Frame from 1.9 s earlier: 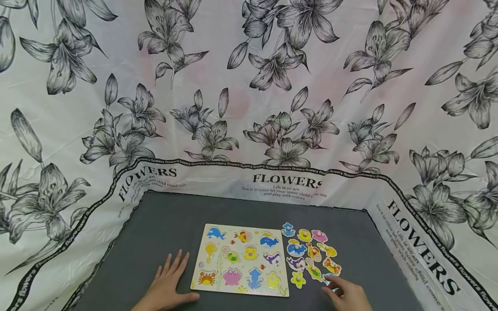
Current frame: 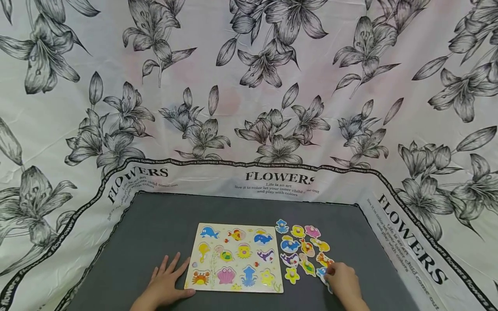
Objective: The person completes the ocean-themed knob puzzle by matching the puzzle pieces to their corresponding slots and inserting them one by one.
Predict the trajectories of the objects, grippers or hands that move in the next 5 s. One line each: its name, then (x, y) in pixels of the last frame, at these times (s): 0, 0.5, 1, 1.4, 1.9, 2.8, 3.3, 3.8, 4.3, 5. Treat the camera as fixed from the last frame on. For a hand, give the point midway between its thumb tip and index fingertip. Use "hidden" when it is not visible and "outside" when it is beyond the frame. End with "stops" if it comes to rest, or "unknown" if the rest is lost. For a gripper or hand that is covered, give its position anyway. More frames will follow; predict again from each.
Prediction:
blue dolphin puzzle piece: (323, 276) (312, 260) (295, 248) (282, 242) (264, 234) (236, 225) (219, 224) (212, 229) (206, 232) (205, 233)
right hand: (329, 274) (315, 257) (300, 246) (286, 239) (268, 232) (239, 222) (223, 221) (216, 225) (211, 227) (210, 229)

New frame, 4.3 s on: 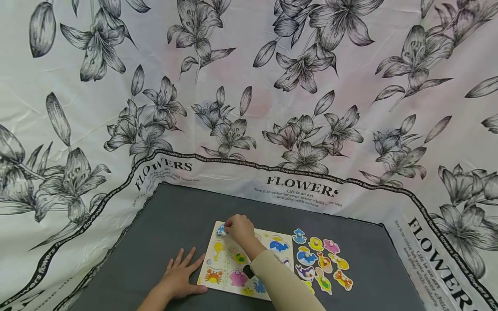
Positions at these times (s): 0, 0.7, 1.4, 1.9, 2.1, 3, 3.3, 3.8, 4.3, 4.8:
right hand: (229, 227) (227, 229) (228, 229) (231, 222) (233, 222) (267, 225) (289, 229) (315, 242) (330, 257) (332, 258)

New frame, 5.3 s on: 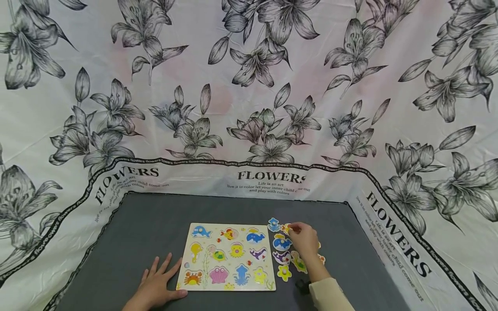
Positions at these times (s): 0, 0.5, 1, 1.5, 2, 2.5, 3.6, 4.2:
orange and yellow fish puzzle piece: (289, 230) (273, 223) (256, 220) (243, 221) (233, 224) (228, 232) stops
right hand: (294, 227) (278, 221) (261, 218) (247, 218) (237, 222) (232, 229) (231, 230) (253, 223)

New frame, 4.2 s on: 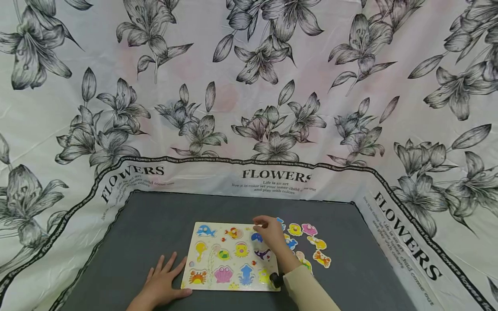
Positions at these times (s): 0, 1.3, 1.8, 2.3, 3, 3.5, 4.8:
blue whale puzzle piece: (290, 243) (286, 235) (280, 231) (267, 229) (260, 232) stops
right hand: (257, 222) (290, 234) (283, 227) (271, 226) (263, 231) stops

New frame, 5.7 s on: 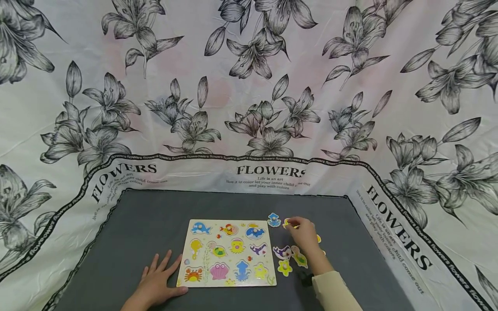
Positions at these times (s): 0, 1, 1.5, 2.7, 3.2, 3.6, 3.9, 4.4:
yellow seahorse puzzle piece: (318, 238) (309, 234) (304, 229) (263, 225) (249, 226) (238, 228) (225, 233) (210, 238)
right hand: (290, 223) (315, 233) (308, 225) (265, 223) (250, 224) (239, 226) (226, 229) (213, 236)

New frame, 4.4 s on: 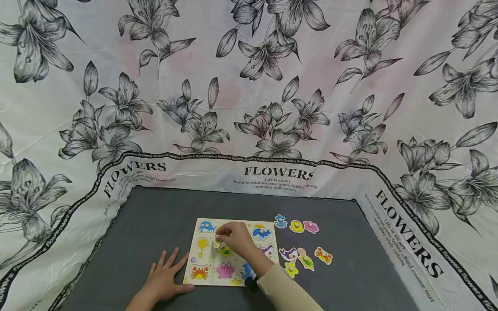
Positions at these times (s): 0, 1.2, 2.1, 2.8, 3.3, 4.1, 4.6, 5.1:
yellow seahorse puzzle piece: (218, 238) (202, 248) stops
right hand: (220, 235) (204, 246) (206, 241) (228, 229) (249, 228) (294, 237) (308, 248) (309, 254)

